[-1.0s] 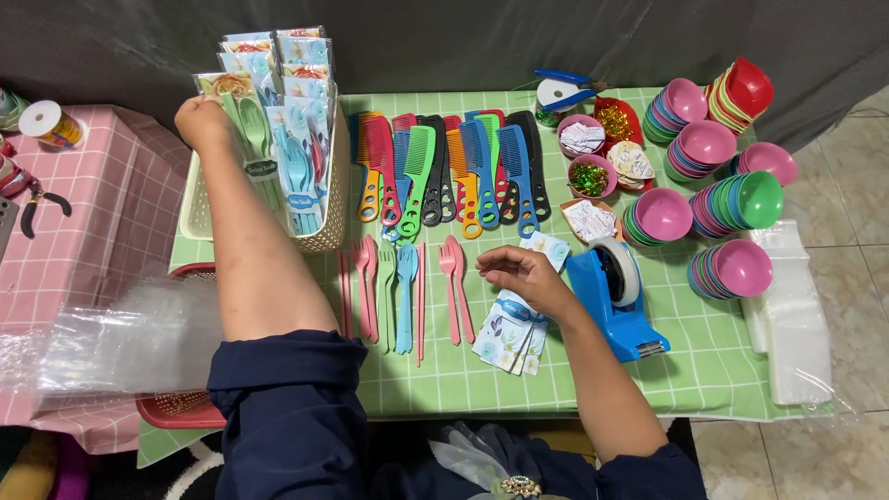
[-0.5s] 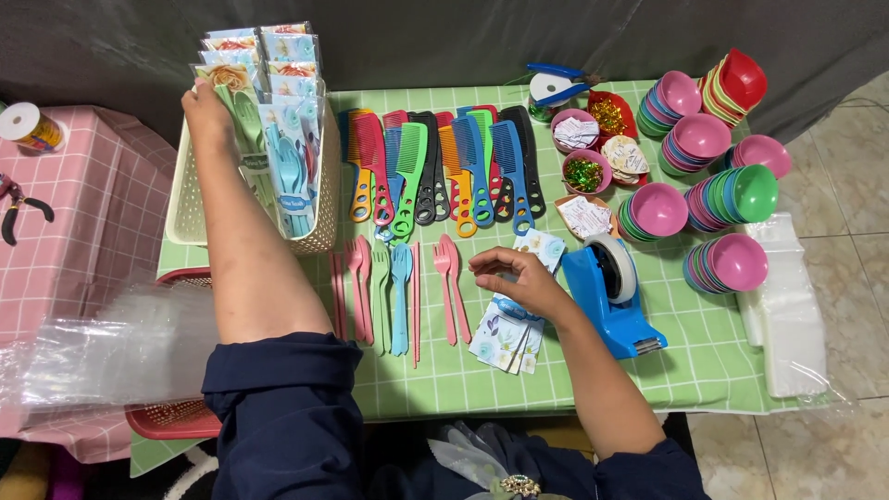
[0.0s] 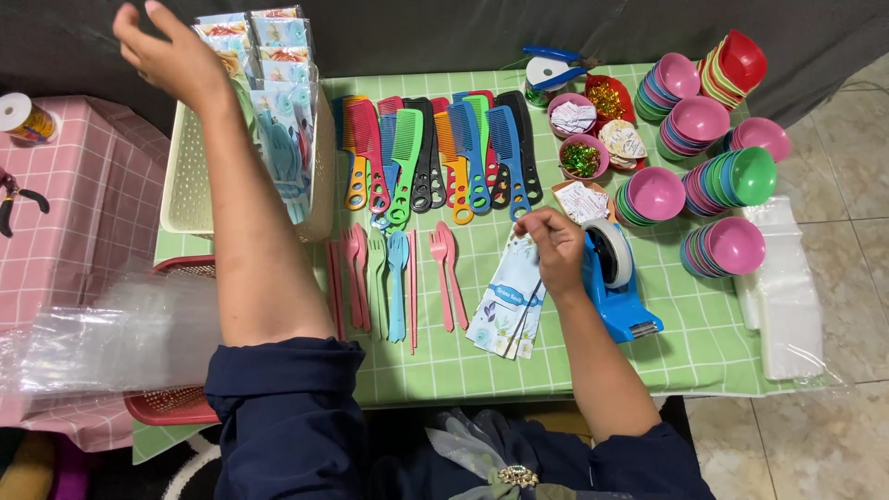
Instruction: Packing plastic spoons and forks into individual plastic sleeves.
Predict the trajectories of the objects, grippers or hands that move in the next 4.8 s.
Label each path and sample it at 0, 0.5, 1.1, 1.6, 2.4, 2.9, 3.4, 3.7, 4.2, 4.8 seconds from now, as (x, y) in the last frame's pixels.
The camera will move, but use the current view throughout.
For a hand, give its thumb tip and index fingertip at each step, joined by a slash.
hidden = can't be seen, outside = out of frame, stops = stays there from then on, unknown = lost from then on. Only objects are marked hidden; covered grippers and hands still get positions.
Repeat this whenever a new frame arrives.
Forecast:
blue floral thank-you card: (508, 289) (524, 283) (532, 293) (503, 281) (504, 259) (497, 247) (452, 207) (451, 225) (462, 204) (450, 202)
orange rose floral card: hidden hidden hidden hidden (517, 220) (541, 247) (529, 298) stops
left hand: (157, 14)/(146, 11) (519, 265)/(499, 249) (517, 288)/(506, 271) (483, 273)/(482, 270) (479, 255)/(479, 253) (484, 264)/(484, 257) (444, 222)/(445, 216) (441, 229)/(440, 223) (451, 237)/(449, 223) (432, 221)/(433, 213)
right hand: (526, 222)/(519, 225) (565, 209)/(538, 223) (565, 210)/(539, 225) (554, 213)/(542, 206) (532, 245)/(535, 236) (550, 247)/(546, 238) (487, 227)/(488, 221) (469, 227)/(468, 229) (477, 212)/(481, 222) (465, 234)/(476, 246)

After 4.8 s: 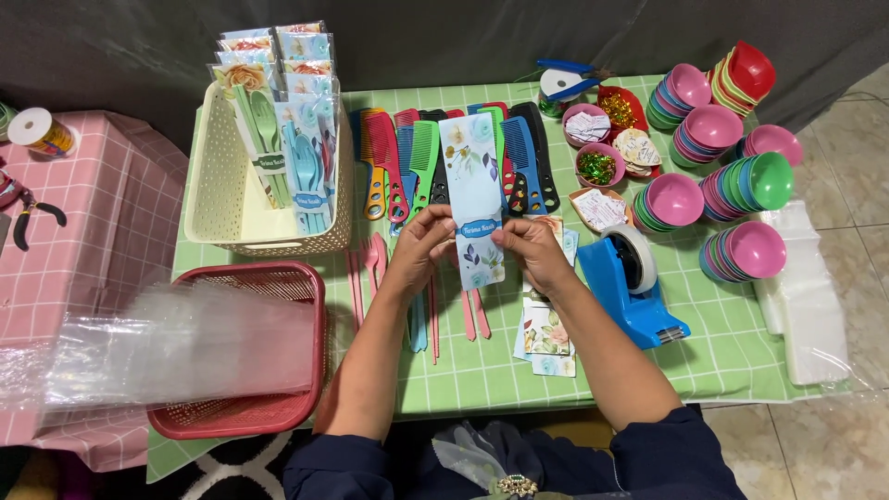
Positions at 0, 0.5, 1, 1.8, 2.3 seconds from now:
blue floral thank-you card: (474, 201) (485, 231) (482, 234) (491, 220) (492, 223)
left hand: (454, 221)/(454, 213) (475, 236)/(473, 232) (472, 237)/(465, 243) (430, 290)/(414, 254) (106, 408)/(20, 442)
right hand: (488, 233)/(498, 245) (505, 222)/(510, 234) (495, 230)/(499, 244) (506, 213)/(508, 218) (516, 216)/(511, 219)

